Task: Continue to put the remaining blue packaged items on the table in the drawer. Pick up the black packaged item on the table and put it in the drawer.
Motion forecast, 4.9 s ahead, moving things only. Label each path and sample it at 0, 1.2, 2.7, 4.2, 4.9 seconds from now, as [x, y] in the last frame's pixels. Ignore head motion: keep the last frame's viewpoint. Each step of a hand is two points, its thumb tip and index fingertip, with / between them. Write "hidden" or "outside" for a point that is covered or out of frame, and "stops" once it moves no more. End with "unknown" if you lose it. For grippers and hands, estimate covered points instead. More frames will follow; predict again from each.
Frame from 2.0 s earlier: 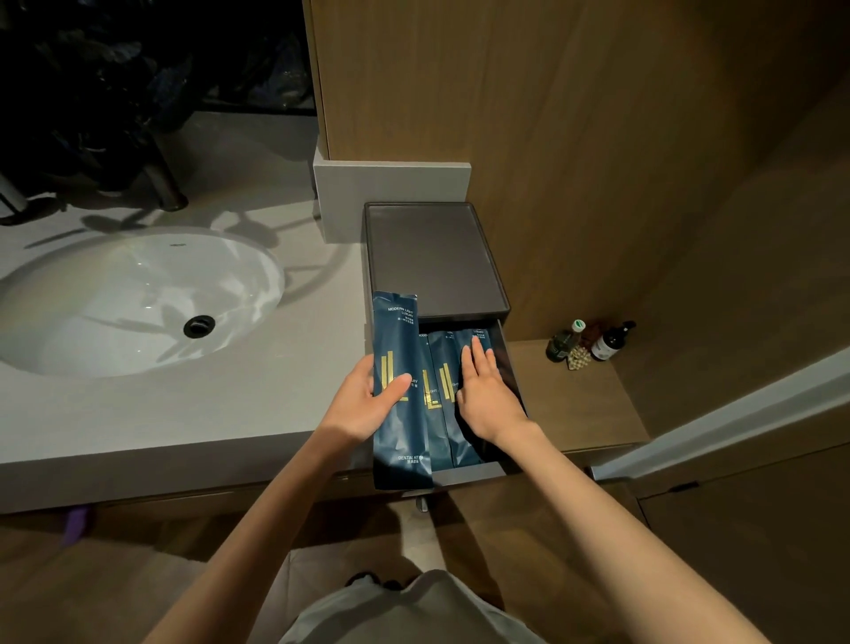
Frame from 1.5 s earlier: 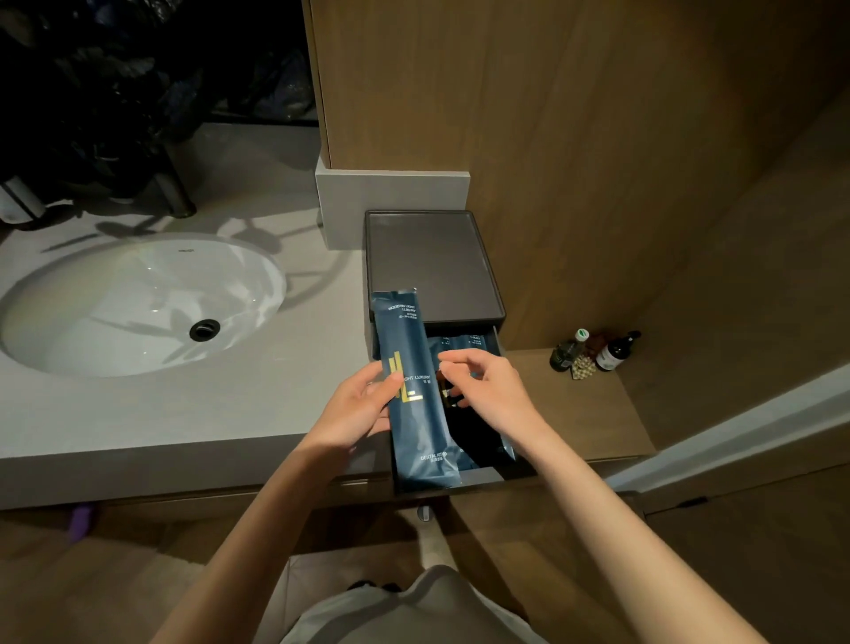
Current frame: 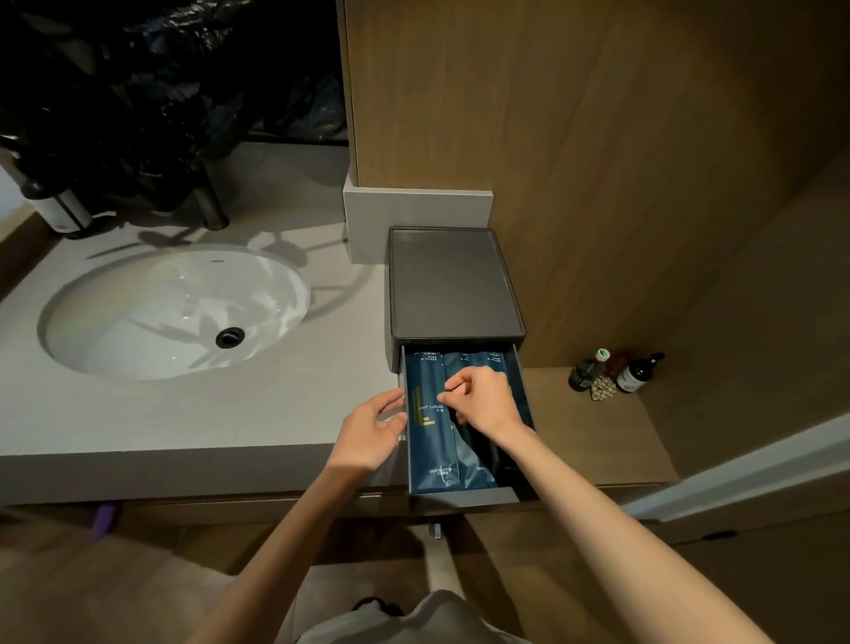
left hand: [401, 413]/[402, 387] [410, 424]/[402, 387] outside outside outside
right hand: [440, 395]/[444, 391] [432, 474]/[423, 384] outside outside outside

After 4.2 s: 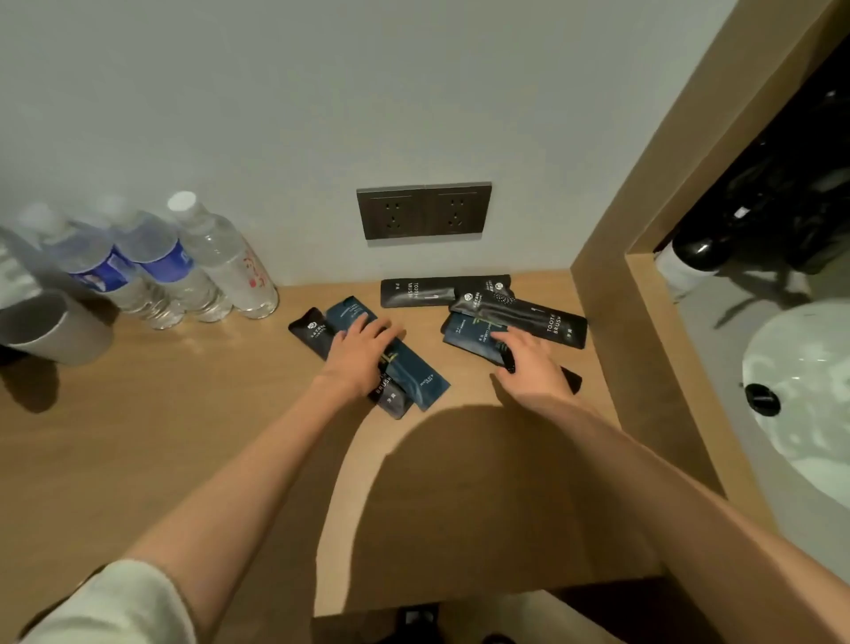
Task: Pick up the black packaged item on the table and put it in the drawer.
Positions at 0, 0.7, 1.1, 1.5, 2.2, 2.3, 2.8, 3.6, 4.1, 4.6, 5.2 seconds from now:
blue packet with gold stripes: [388, 352] [391, 343] [400, 333] [345, 370] [361, 365] [361, 361] [407, 355] outside outside outside outside
black toothbrush packet: [348, 363] [348, 363] [348, 363] [348, 363] [350, 364] [347, 364] [409, 371] outside outside outside outside
black toothbrush packet: [518, 356] [518, 366] [510, 375] [503, 384] [510, 380] [511, 379] [570, 384] outside outside outside outside
left hand: [370, 363]/[399, 317] [386, 350]/[417, 328] [404, 343]/[410, 332] [356, 387]/[375, 356] [362, 384]/[389, 342] [364, 384]/[387, 343] [429, 368]/[432, 312] outside outside outside outside
right hand: [497, 366]/[493, 328] [511, 387]/[502, 344] [531, 399]/[524, 363] [529, 399]/[521, 386] [527, 392]/[519, 381] [530, 392]/[522, 381] [585, 406]/[580, 379] outside outside outside outside

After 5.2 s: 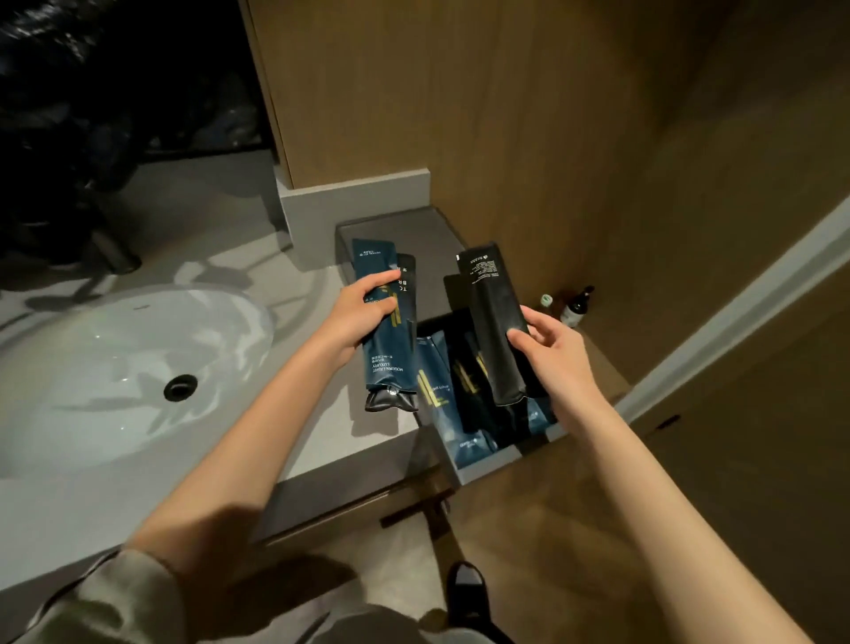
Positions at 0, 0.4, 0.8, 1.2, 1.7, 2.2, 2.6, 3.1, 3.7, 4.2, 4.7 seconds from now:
blue packet with gold stripes: [384, 316] [392, 282] [391, 278] [386, 257] [362, 285] [318, 259] [421, 302] [491, 414] [513, 379] [501, 346] [441, 400]
black toothbrush packet: [405, 329] [413, 289] [408, 278] [408, 257] [428, 271] [438, 297] [475, 312] [546, 379] [500, 418] [347, 442] [366, 412]
black toothbrush packet: [499, 323] [457, 279] [440, 272] [439, 261] stops
left hand: [393, 300]/[402, 271] [399, 268]/[394, 242] [396, 260]/[387, 237] [389, 243]/[370, 215] [370, 273]/[355, 240] [337, 253]/[339, 227] [486, 326]/[448, 301] [539, 420]/[515, 419] [496, 467]/[466, 445] [381, 440]/[381, 429] [406, 399]/[383, 389]
right hand: [511, 331]/[513, 305] [479, 273]/[475, 251] [463, 265]/[459, 257] [437, 260]/[430, 266] [462, 267]/[458, 275] [480, 267]/[480, 274] [488, 272]/[479, 279] [573, 301]/[548, 287] [578, 291]/[562, 294] [588, 336]/[580, 333] [520, 424]/[516, 416]

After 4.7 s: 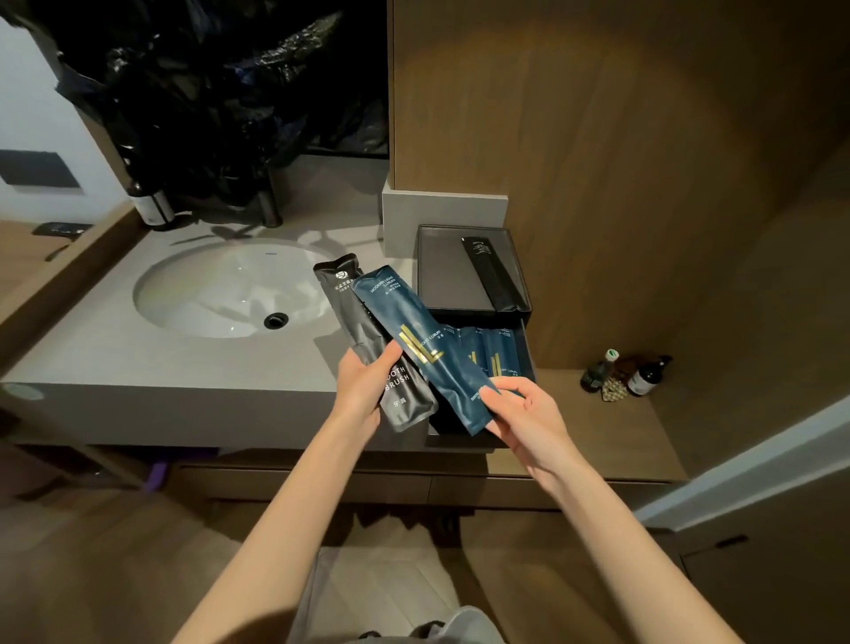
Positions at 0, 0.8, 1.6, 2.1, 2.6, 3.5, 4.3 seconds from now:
blue packet with gold stripes: [425, 349] [451, 375] [476, 375] [470, 370] [469, 373] [467, 372] [468, 352]
black toothbrush packet: [372, 343] [399, 343] [398, 364] [408, 371] [408, 373] [406, 368] [490, 382]
left hand: [401, 341]/[392, 334] [434, 352]/[418, 339] [420, 366]/[414, 365] [426, 373]/[422, 366] [425, 375]/[422, 369] [422, 366]/[421, 362] [483, 378]/[481, 378]
right hand: [481, 390]/[482, 385] [460, 365]/[458, 364] [484, 371]/[489, 368] [478, 363]/[488, 364] [477, 361]/[484, 338] [469, 396]/[458, 334] [507, 345]/[505, 358]

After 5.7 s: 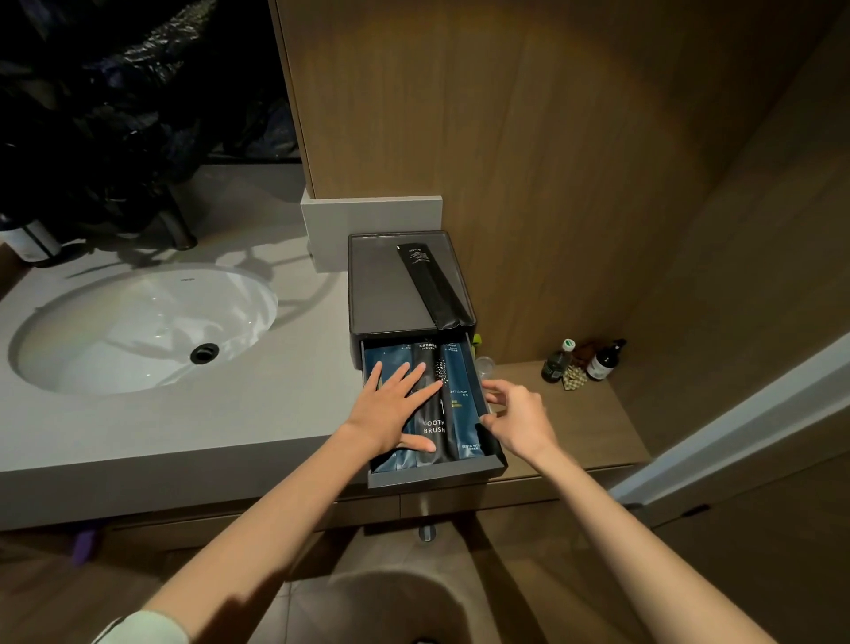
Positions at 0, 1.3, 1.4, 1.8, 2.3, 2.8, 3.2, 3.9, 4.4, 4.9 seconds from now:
black toothbrush packet: [433, 285] [427, 284] [428, 284] [430, 284] [437, 256] [427, 347] [412, 394] [410, 412] [395, 408] [388, 408]
left hand: [435, 445]/[439, 376] [376, 419]/[367, 370] [376, 418]/[366, 370] [378, 419]/[366, 371] [386, 335]/[366, 276] [417, 348]/[428, 346] [403, 379]/[401, 375] [360, 394]/[349, 372] [371, 401]/[356, 377] [377, 411]/[361, 371]
right hand: [483, 419]/[482, 380] [445, 333]/[427, 297] [450, 331]/[432, 299] [463, 347]/[447, 326] [489, 228]/[479, 216] [448, 246]/[437, 245] [423, 369]/[423, 367] [412, 387]/[414, 383] [393, 377]/[400, 375] [396, 432]/[392, 384]

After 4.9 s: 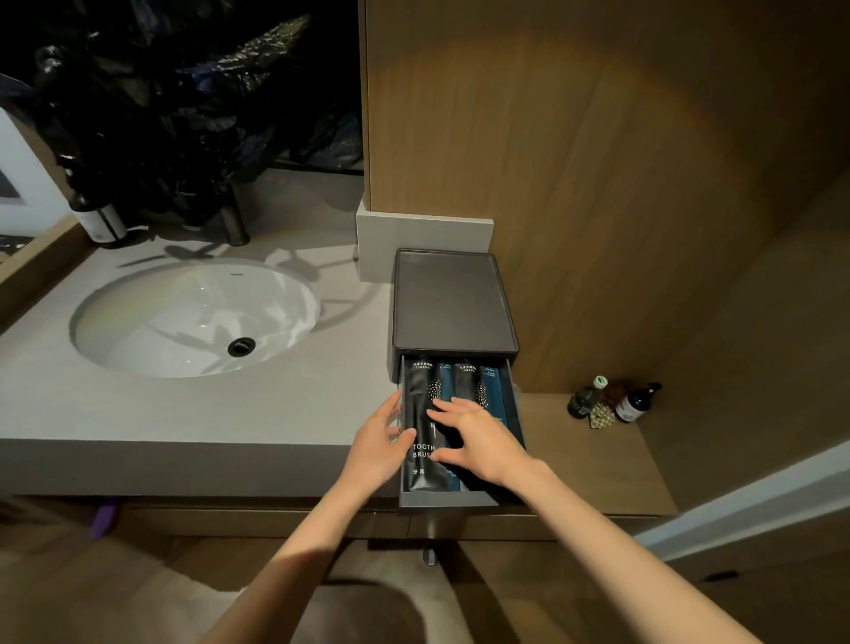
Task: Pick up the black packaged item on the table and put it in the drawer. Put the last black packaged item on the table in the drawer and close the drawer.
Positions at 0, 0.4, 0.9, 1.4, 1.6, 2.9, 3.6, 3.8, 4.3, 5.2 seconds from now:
black toothbrush packet: [470, 425] [471, 426] [469, 425] [458, 425] [462, 424] [447, 424] [450, 422] [445, 427] [445, 427] hidden
left hand: [413, 428]/[400, 385] [427, 431]/[431, 380] [435, 441]/[432, 397] [435, 441]/[432, 398] [434, 440]/[431, 397] [430, 453]/[429, 398] [427, 452]/[426, 398] [388, 432]/[385, 379] outside outside
right hand: [430, 452]/[428, 402] [469, 418]/[474, 385] [464, 430]/[482, 387] [467, 415]/[478, 401] [479, 409]/[479, 404] [444, 478]/[432, 384] [436, 459]/[440, 384] [427, 423]/[424, 367] [124, 478]/[120, 441] outside

